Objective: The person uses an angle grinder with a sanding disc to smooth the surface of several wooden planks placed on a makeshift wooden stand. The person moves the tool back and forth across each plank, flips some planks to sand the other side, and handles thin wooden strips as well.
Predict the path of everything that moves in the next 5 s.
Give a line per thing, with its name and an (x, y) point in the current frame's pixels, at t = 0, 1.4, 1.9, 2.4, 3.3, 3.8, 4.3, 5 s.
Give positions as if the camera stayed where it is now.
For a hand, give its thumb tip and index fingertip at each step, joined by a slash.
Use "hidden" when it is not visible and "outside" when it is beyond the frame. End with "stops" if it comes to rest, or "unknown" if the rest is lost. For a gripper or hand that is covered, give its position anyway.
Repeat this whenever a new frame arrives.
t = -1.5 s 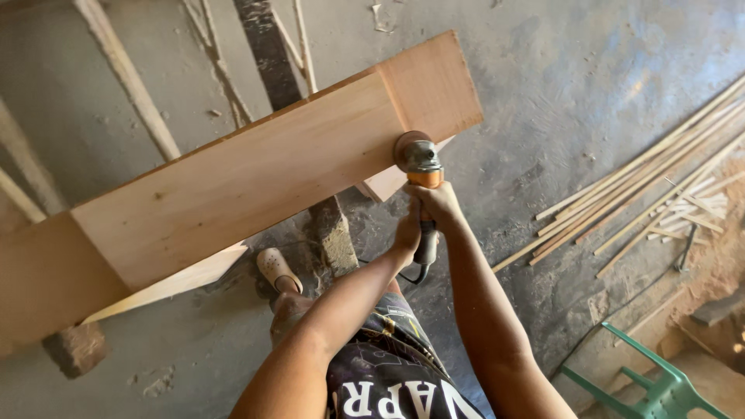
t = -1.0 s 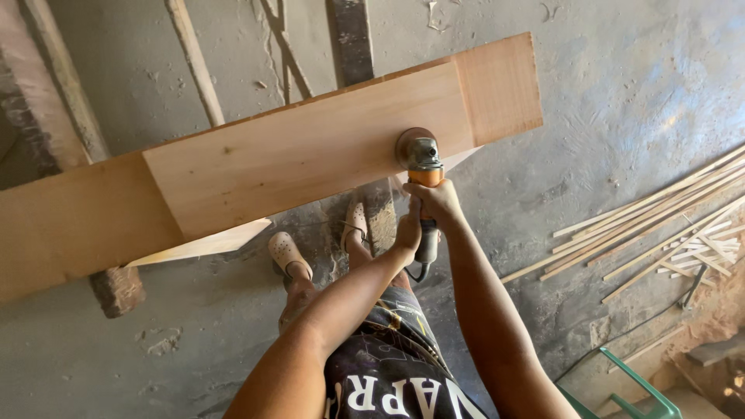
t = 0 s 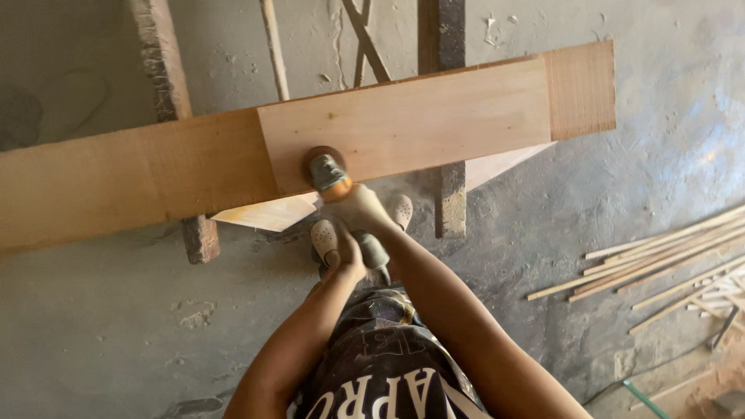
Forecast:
orange angle grinder with sanding disc: (339, 193) (296, 219) (408, 190) (330, 197) (525, 157) (525, 110) (440, 148) (435, 151)
left hand: (334, 216)/(364, 223) (303, 238)/(337, 241) (388, 206)/(406, 223) (336, 218)/(359, 225) (513, 164)/(521, 195) (509, 119)/(519, 150) (443, 175)/(460, 187) (420, 166)/(444, 184)
right hand: (330, 209)/(343, 204) (288, 239)/(303, 229) (387, 197)/(393, 198) (326, 216)/(340, 208) (511, 158)/(512, 163) (507, 110)/(508, 116) (438, 156)/(448, 157) (417, 159)/(423, 161)

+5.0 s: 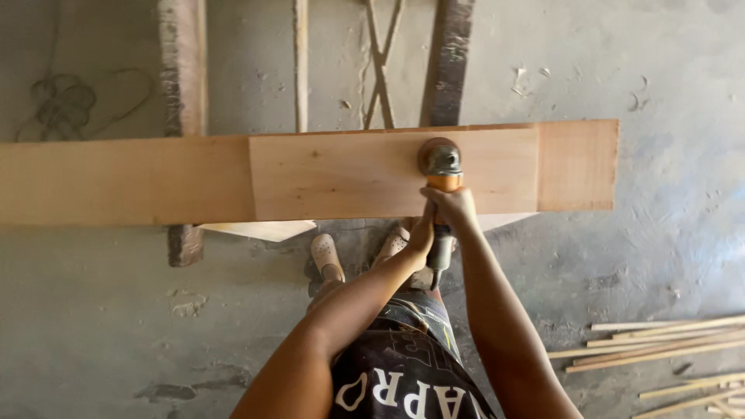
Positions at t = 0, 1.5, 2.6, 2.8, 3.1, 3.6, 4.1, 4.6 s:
orange angle grinder with sanding disc: (443, 186) (567, 290) (584, 310) (583, 307) (583, 308) (572, 300) (585, 319) (574, 307)
short pale wooden plank: (396, 173) (396, 173) (421, 178) (427, 185) (429, 197) (485, 132) (435, 199) (429, 194)
left hand: (428, 200)/(451, 219) (452, 325)/(446, 335) (391, 167)/(385, 124) (391, 176)/(383, 137) (396, 189)/(381, 172) (418, 145)/(403, 135) (407, 221)/(432, 191) (392, 210)/(428, 189)
right hand: (424, 193)/(431, 195) (553, 284)/(556, 276) (566, 307)/(567, 298) (565, 305)/(565, 297) (564, 305)/(565, 297) (558, 300)/(558, 290) (569, 321)/(572, 304) (565, 312)/(561, 294)

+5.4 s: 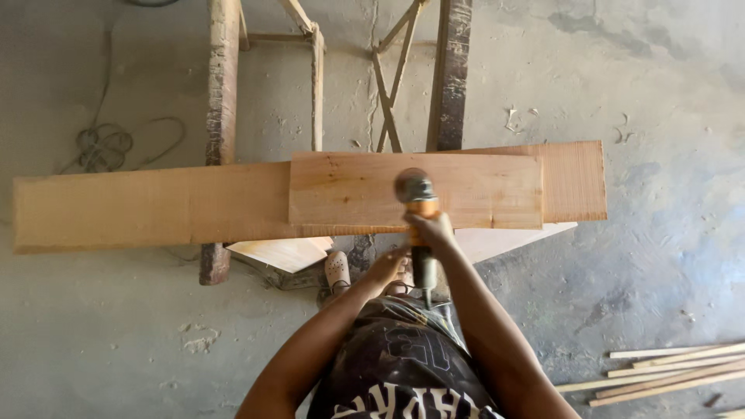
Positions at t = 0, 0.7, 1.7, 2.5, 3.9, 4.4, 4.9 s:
orange angle grinder with sanding disc: (423, 215) (337, 200) (454, 204) (503, 176) (333, 185) (413, 192) (426, 202)
left hand: (404, 247)/(413, 258) (352, 251)/(354, 247) (435, 218)/(454, 233) (486, 183)/(502, 216) (322, 204)/(351, 208) (397, 206)/(426, 228) (317, 219)/(288, 211)
right hand: (406, 219)/(413, 219) (320, 212)/(327, 207) (440, 213)/(447, 204) (489, 185)/(492, 184) (323, 200)/(335, 194) (402, 205)/(408, 202) (413, 220)/(419, 210)

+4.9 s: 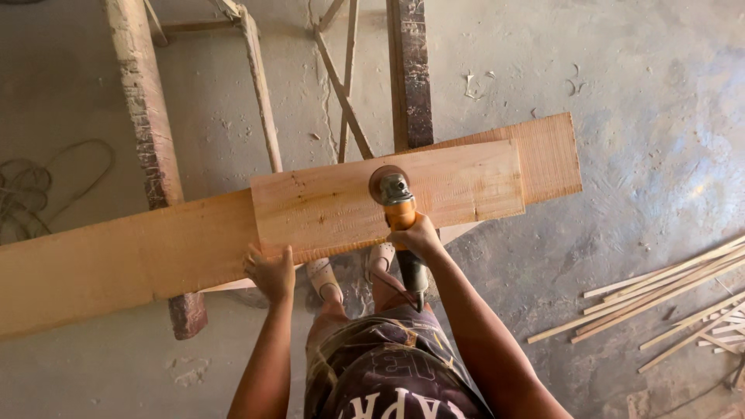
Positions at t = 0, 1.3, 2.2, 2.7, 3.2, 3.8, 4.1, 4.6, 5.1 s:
orange angle grinder with sanding disc: (400, 216) (453, 188) (414, 190) (321, 219) (355, 233) (313, 233) (346, 232) (382, 234) (460, 207)
left hand: (287, 247)/(253, 245) (445, 208)/(462, 221) (405, 209)/(425, 224) (320, 246)/(350, 251) (350, 257)/(372, 257) (315, 260)/(343, 260) (335, 260)/(360, 267) (377, 259)/(403, 264) (447, 227)/(465, 251)
right hand: (390, 238)/(395, 225) (443, 203)/(448, 198) (401, 206)/(406, 200) (314, 244)/(318, 230) (344, 255)/(349, 244) (310, 260)/(318, 245) (329, 254)/(336, 248) (377, 255)/(382, 243) (445, 223)/(448, 219)

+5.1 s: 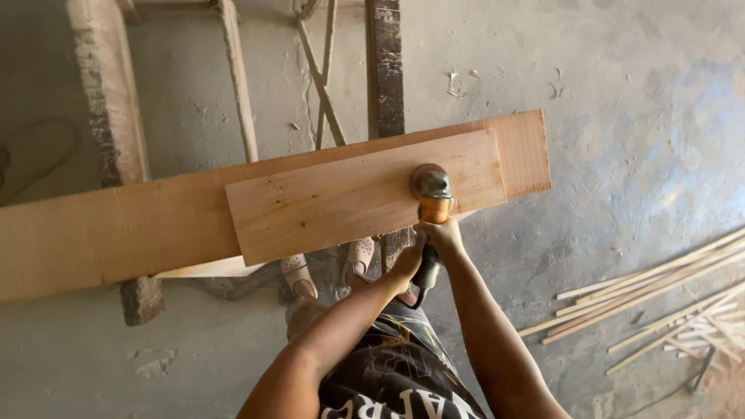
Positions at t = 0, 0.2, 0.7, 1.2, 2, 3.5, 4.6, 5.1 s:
orange angle grinder with sanding disc: (434, 212) (422, 210) (349, 215) (289, 223) (270, 249) (371, 244) (353, 257) (281, 277)
left hand: (418, 231)/(436, 258) (412, 230)/(432, 257) (337, 237)/(366, 255) (279, 246)/(313, 264) (273, 274)/(304, 277) (364, 265)/(381, 275) (332, 278)/(337, 271) (295, 301)/(321, 299)
right hand: (417, 227)/(421, 223) (408, 226)/(413, 222) (336, 233)/(342, 228) (275, 244)/(284, 239) (264, 274)/(275, 261) (356, 261)/(362, 255) (331, 277)/(337, 269) (278, 298)/(286, 283)

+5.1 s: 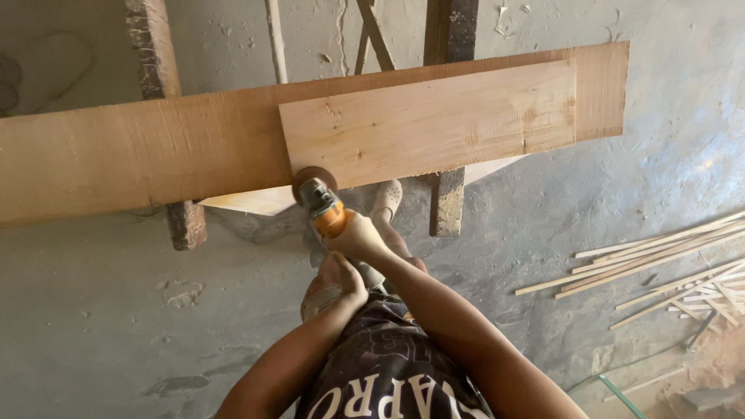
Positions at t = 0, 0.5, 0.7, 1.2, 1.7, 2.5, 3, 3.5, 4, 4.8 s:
orange angle grinder with sanding disc: (332, 221) (397, 196) (368, 197) (332, 198) (366, 199) (429, 174) (386, 180) (345, 185) (382, 205) (394, 183)
left hand: (342, 247)/(365, 247) (383, 218)/(406, 231) (356, 221)/(385, 234) (329, 228)/(354, 230) (365, 230)/(376, 225) (413, 194)/(429, 217) (368, 200)/(391, 207) (333, 215)/(361, 226) (378, 232)/(402, 239) (376, 204)/(399, 214)
right hand: (334, 241)/(341, 226) (386, 214)/(392, 203) (358, 216)/(366, 204) (324, 221)/(334, 205) (362, 221)/(369, 206) (413, 188)/(417, 186) (372, 198)/(378, 194) (333, 210)/(344, 199) (382, 228)/(387, 214) (380, 201)/(387, 194)

